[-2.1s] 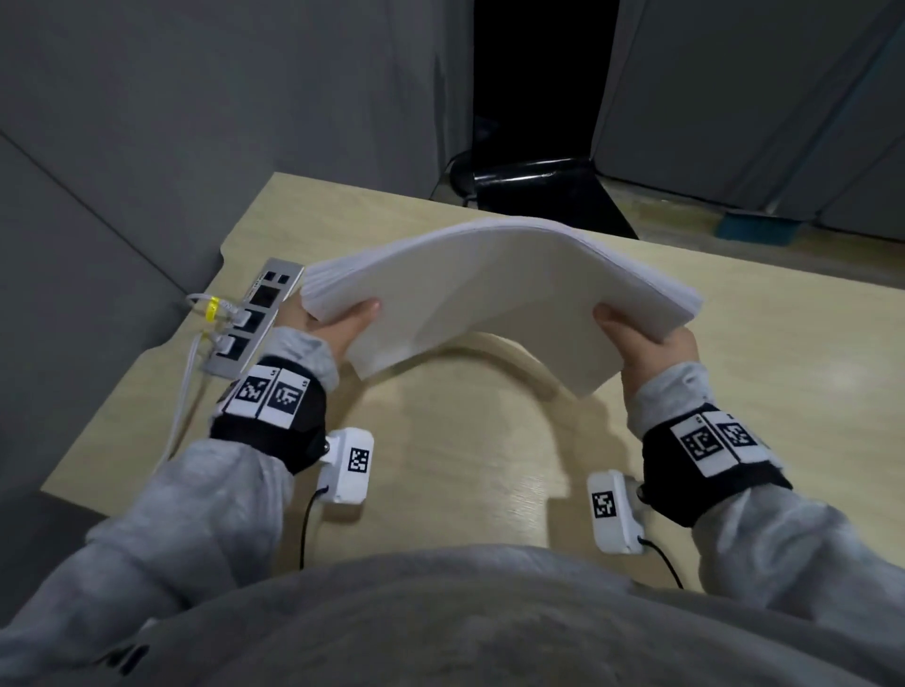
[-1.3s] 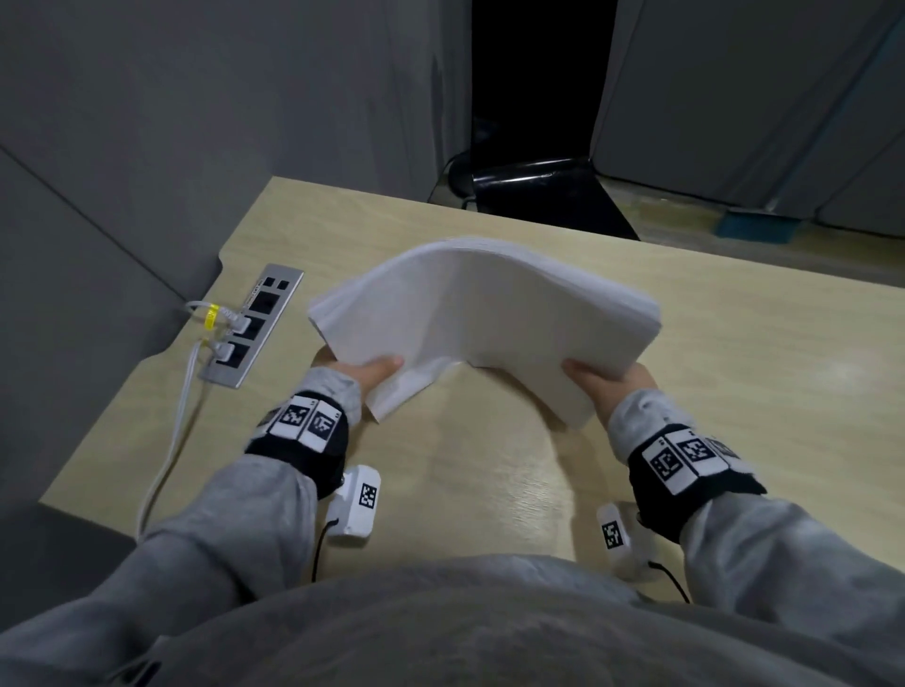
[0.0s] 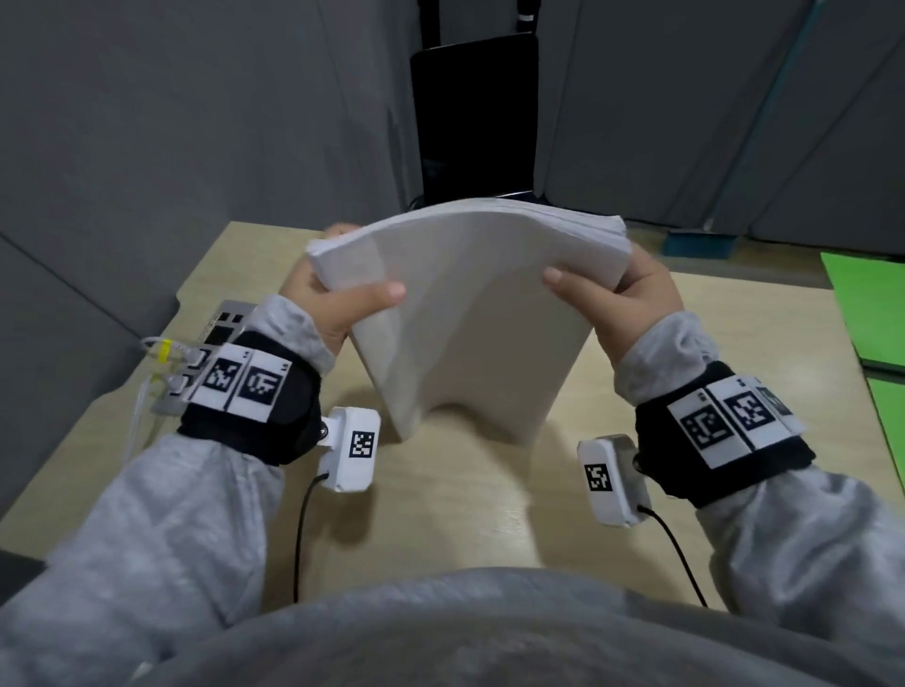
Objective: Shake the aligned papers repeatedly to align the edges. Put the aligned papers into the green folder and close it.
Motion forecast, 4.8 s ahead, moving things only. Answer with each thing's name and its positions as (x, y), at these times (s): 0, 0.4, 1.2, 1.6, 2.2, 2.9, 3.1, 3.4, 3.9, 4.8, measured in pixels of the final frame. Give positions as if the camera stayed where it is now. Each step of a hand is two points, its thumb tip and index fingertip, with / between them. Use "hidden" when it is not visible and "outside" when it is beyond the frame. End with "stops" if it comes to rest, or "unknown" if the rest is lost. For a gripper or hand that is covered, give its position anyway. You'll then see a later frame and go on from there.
stack of white papers: (470, 312) (489, 322) (598, 378) (686, 408) (614, 381) (402, 372) (350, 375) (369, 373) (457, 377) (467, 381)
green folder: (877, 340) (877, 340) (877, 340) (877, 340) outside (559, 353) (489, 356) (509, 342) (509, 342) (375, 369)
left hand: (408, 288)/(390, 250) (423, 301)/(414, 291) (535, 373)/(517, 375) (624, 398)/(611, 393) (565, 381)/(548, 372) (352, 372)/(354, 364) (304, 376)/(305, 368) (332, 372)/(335, 367) (395, 369)/(394, 352) (332, 381)/(332, 372)
right hand: (544, 270)/(553, 239) (558, 251)/(564, 224) (691, 354)/(685, 370) (802, 429)/(861, 417) (713, 417)/(731, 396) (510, 454)/(526, 409) (465, 414)/(481, 400) (481, 360)/(471, 386) (514, 391)/(510, 385) (523, 393)/(530, 396)

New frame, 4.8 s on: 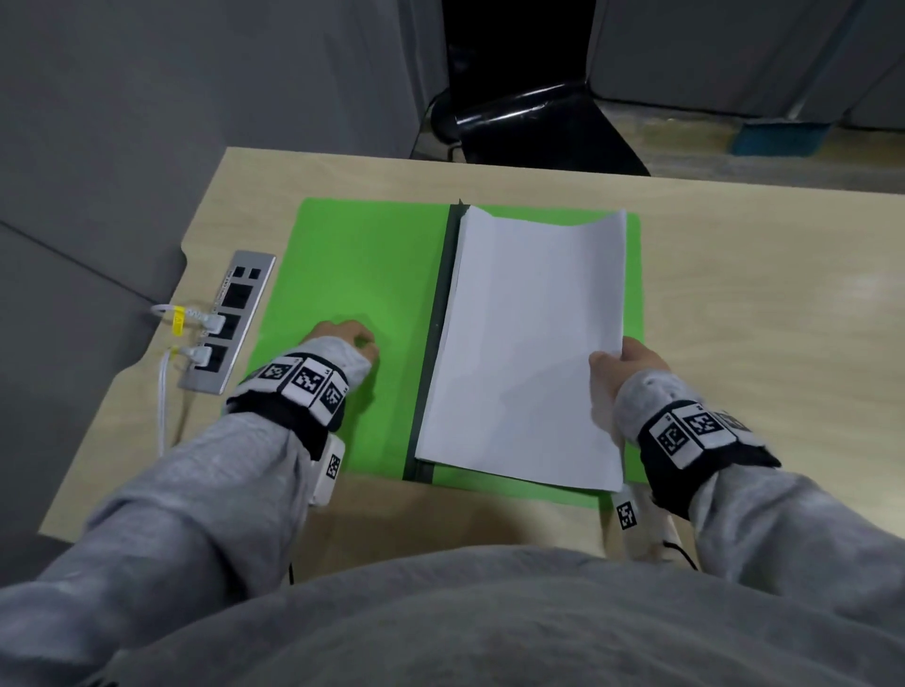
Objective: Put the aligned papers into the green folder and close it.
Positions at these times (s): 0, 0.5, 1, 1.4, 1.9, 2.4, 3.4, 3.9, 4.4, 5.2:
stack of white papers: (533, 344) (531, 345) (539, 346) (538, 347) (541, 349) (542, 349) (663, 319) (663, 319) (608, 411) (546, 339)
green folder: (424, 337) (425, 321) (425, 321) (425, 340) (431, 340) (409, 347) (555, 362) (563, 362) (549, 344) (433, 349)
left hand: (374, 351)/(372, 338) (433, 384)/(431, 352) (442, 393)/(437, 349) (322, 341)/(292, 347) (291, 315)/(272, 322) (293, 237)/(253, 212) (513, 428)/(487, 388) (538, 481)/(507, 390) (482, 481)/(502, 377) (415, 464)/(376, 508)
right hand: (601, 356)/(607, 356) (599, 359)/(611, 352) (607, 360)/(614, 354) (607, 360)/(617, 353) (611, 361)/(622, 357) (611, 361)/(639, 348) (670, 402)/(672, 389) (634, 404)/(648, 408) (608, 356)/(590, 353) (462, 434)/(476, 357)

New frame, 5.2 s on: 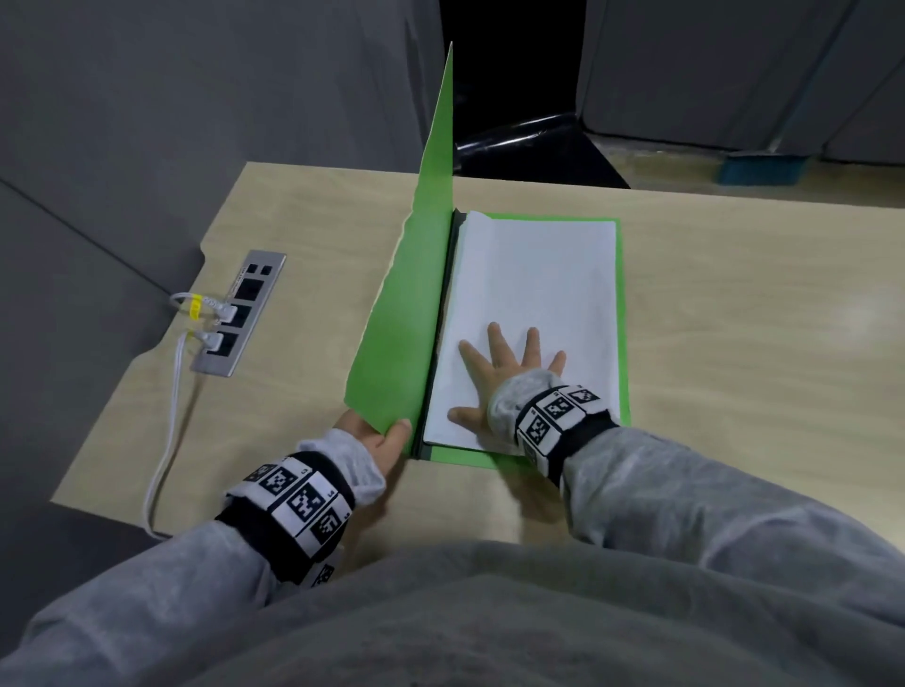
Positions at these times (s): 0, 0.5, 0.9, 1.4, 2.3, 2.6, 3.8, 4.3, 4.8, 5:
stack of white papers: (532, 329) (529, 325) (530, 325) (526, 327) (519, 322) (515, 320) (515, 308) (525, 377) (536, 449) (536, 449)
green folder: (424, 319) (408, 314) (412, 316) (419, 316) (415, 316) (411, 315) (426, 321) (499, 300) (523, 315) (525, 320)
left hand: (406, 428)/(369, 462) (400, 422)/(358, 487) (387, 417)/(374, 462) (405, 430)/(364, 475) (405, 440)/(359, 473) (394, 422)/(375, 440) (410, 417)/(412, 422) (455, 450)/(463, 354) (484, 450)/(492, 368) (489, 453)/(497, 379)
right hand: (452, 411)/(467, 343) (433, 393)/(440, 340) (430, 392)/(440, 340) (559, 302)/(613, 303) (439, 383)/(450, 319) (428, 392)/(435, 328) (423, 376)/(456, 316) unknown

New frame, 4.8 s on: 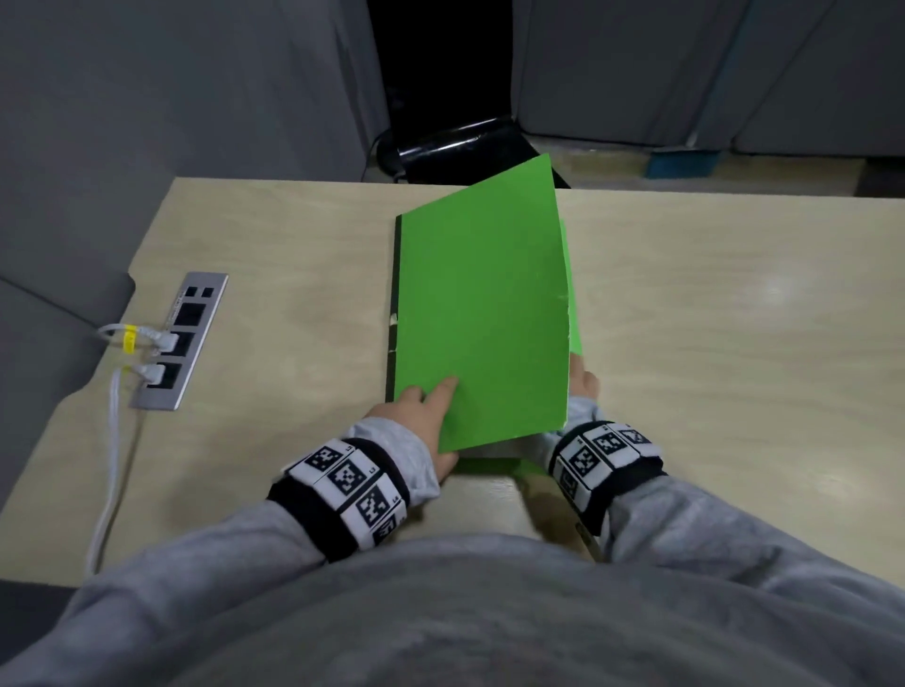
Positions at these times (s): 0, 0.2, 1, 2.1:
green folder: (481, 319) (483, 323) (485, 337) (319, 318)
left hand: (455, 456)/(456, 374) (461, 458)/(461, 383) (435, 453)/(447, 386) (253, 432)/(290, 368)
right hand: (535, 388)/(534, 347) (569, 410)/(576, 365) (554, 395)/(579, 362) (409, 362)/(407, 333)

